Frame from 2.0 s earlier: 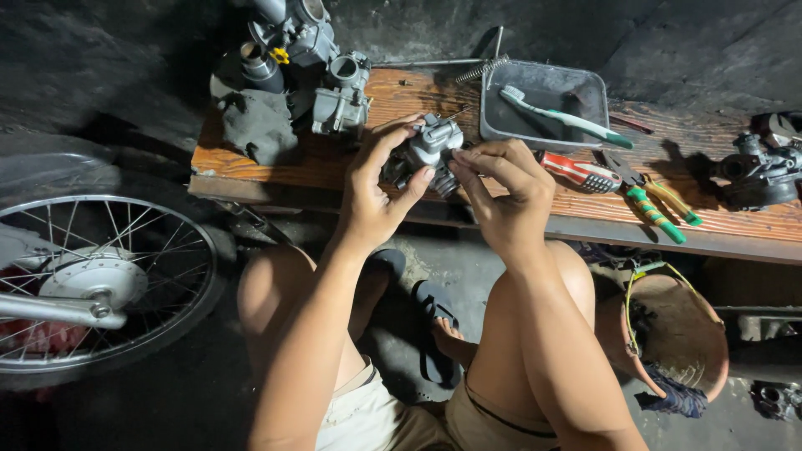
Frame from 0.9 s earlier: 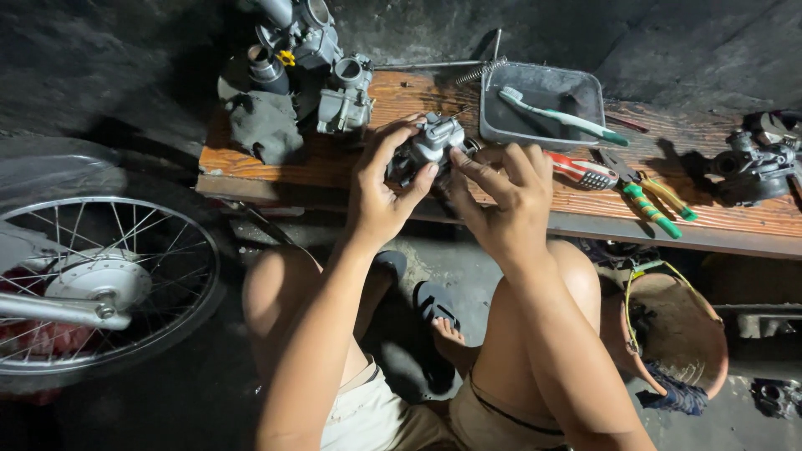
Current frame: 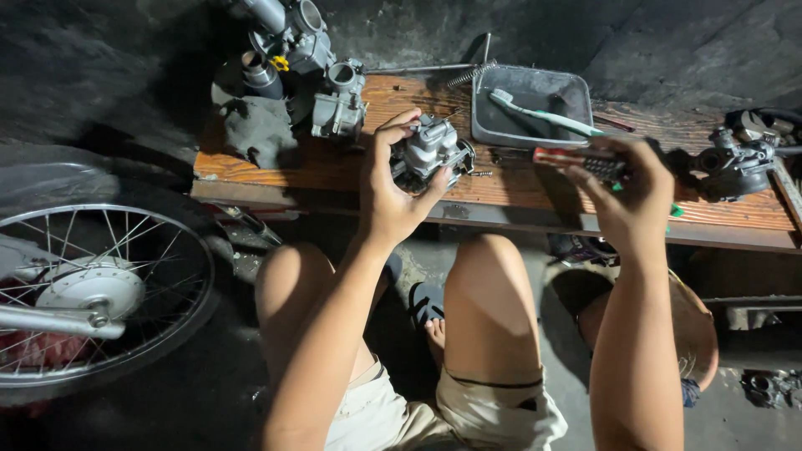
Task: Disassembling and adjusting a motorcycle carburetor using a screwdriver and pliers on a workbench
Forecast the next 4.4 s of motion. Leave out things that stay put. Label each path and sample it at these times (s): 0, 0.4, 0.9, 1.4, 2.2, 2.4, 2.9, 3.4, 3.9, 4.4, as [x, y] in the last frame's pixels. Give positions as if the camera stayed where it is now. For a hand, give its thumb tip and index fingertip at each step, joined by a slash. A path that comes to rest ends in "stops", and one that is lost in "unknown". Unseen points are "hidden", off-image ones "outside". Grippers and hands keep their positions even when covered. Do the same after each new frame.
silver carburetor: [430, 154] [428, 155] [425, 150] [445, 155] [457, 146] [459, 145] [460, 148] [466, 148] stops
screwdriver with stars-and-stripes handle: [560, 158] [601, 139] [536, 118] [575, 145] [568, 158] stops
left hand: [445, 168]/[414, 133] [449, 164]/[415, 134] [449, 163]/[414, 132] [469, 173]/[451, 132] [461, 176]/[465, 121] [463, 178]/[465, 120] [463, 181]/[467, 126] [470, 180]/[476, 128] [466, 179]/[477, 125] [465, 184]/[481, 133]
right hand: [571, 169]/[596, 147] [649, 133]/[682, 113] [574, 114]/[608, 94] [586, 151]/[630, 136] [581, 173]/[594, 152] [578, 177]/[590, 157] [586, 159]/[591, 137] [578, 170]/[595, 138] [593, 166]/[588, 139] [598, 160]/[596, 136]

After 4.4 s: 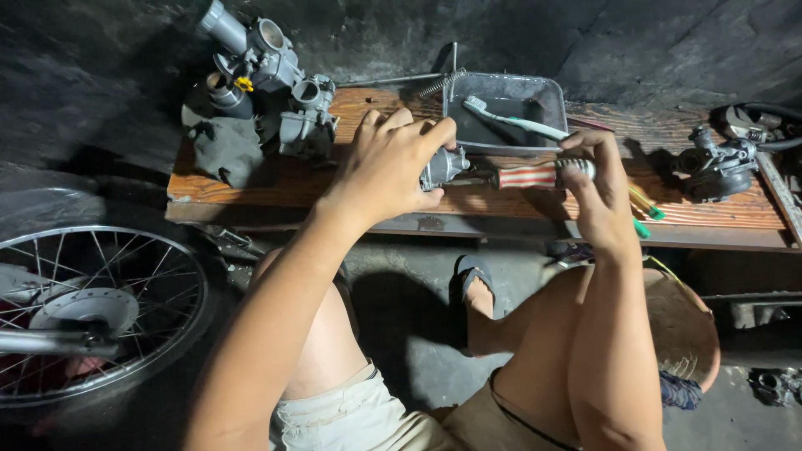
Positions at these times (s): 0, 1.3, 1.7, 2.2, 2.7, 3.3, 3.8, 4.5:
screwdriver with stars-and-stripes handle: [523, 177] [525, 185] [524, 186] [525, 185] [547, 164] [531, 161] [533, 156] [530, 153]
left hand: [435, 197]/[447, 145] [437, 199]/[451, 147] [437, 199]/[452, 151] [436, 197]/[450, 149] [439, 198]/[451, 137] [439, 196]/[457, 129] [440, 200]/[447, 141] [438, 190]/[449, 141]
right hand: [567, 167]/[566, 143] [569, 186]/[546, 165] [571, 166]/[561, 178] [561, 179]/[558, 171] [597, 166]/[583, 150] [576, 167]/[577, 143] [581, 150]/[578, 134] [577, 160]/[583, 137]

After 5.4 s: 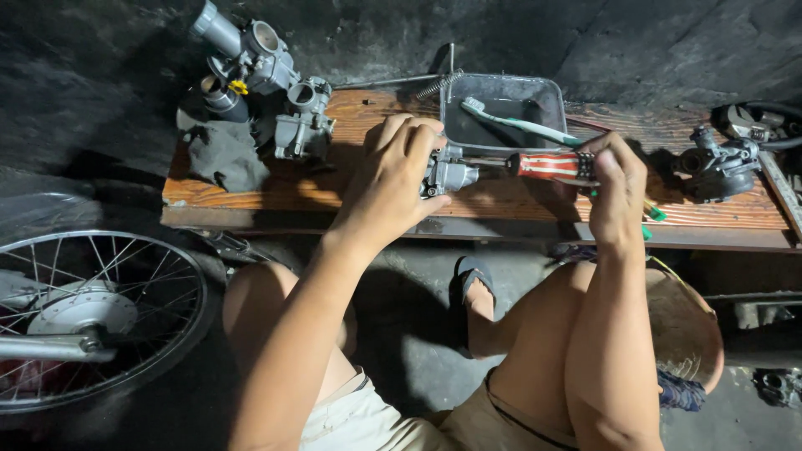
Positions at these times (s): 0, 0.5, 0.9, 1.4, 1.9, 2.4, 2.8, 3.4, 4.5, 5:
left hand: [443, 200]/[441, 147] [446, 199]/[447, 149] [447, 201]/[446, 151] [444, 202]/[456, 158] stops
right hand: [599, 154]/[574, 159] [611, 153]/[587, 159] [586, 170]/[590, 145] [592, 167]/[587, 144] [606, 160]/[599, 144] [608, 160]/[595, 137] [588, 181]/[575, 149] [590, 175]/[585, 147] [595, 163]/[594, 147] [582, 168]/[583, 154]

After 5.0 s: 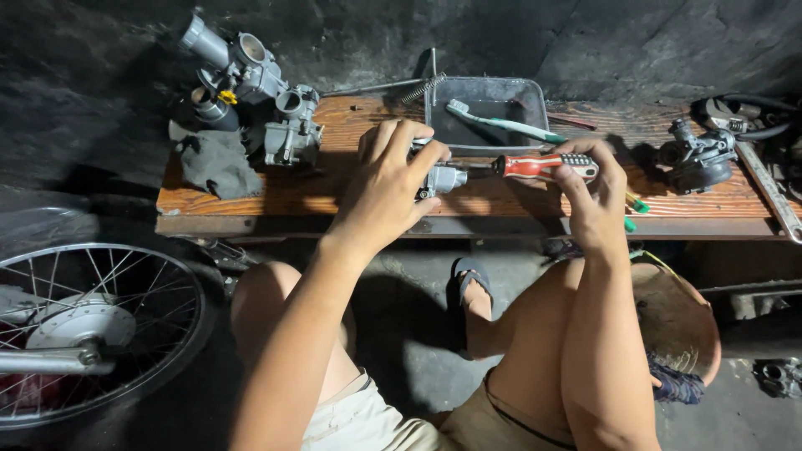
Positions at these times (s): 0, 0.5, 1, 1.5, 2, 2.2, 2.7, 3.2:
silver carburetor: [435, 177] [435, 177] [435, 177] [413, 166] [399, 147] [395, 147] [375, 149] [383, 150]
screwdriver with stars-and-stripes handle: [525, 167] [525, 171] [527, 171] [534, 173] [514, 180] [512, 176] [483, 174] [483, 174]
left hand: [431, 202]/[441, 161] [432, 201]/[441, 164] [434, 204]/[442, 162] [423, 199]/[420, 134] [421, 167]/[401, 117] [419, 184]/[400, 123] [400, 188]/[382, 134] [222, 155]/[212, 143]
right hand: [564, 164]/[566, 151] [552, 173]/[555, 157] [569, 162]/[560, 161] [552, 184]/[568, 166] [532, 203]/[539, 180] [523, 195]/[532, 179] [463, 168]/[464, 164] [444, 149]/[445, 142]

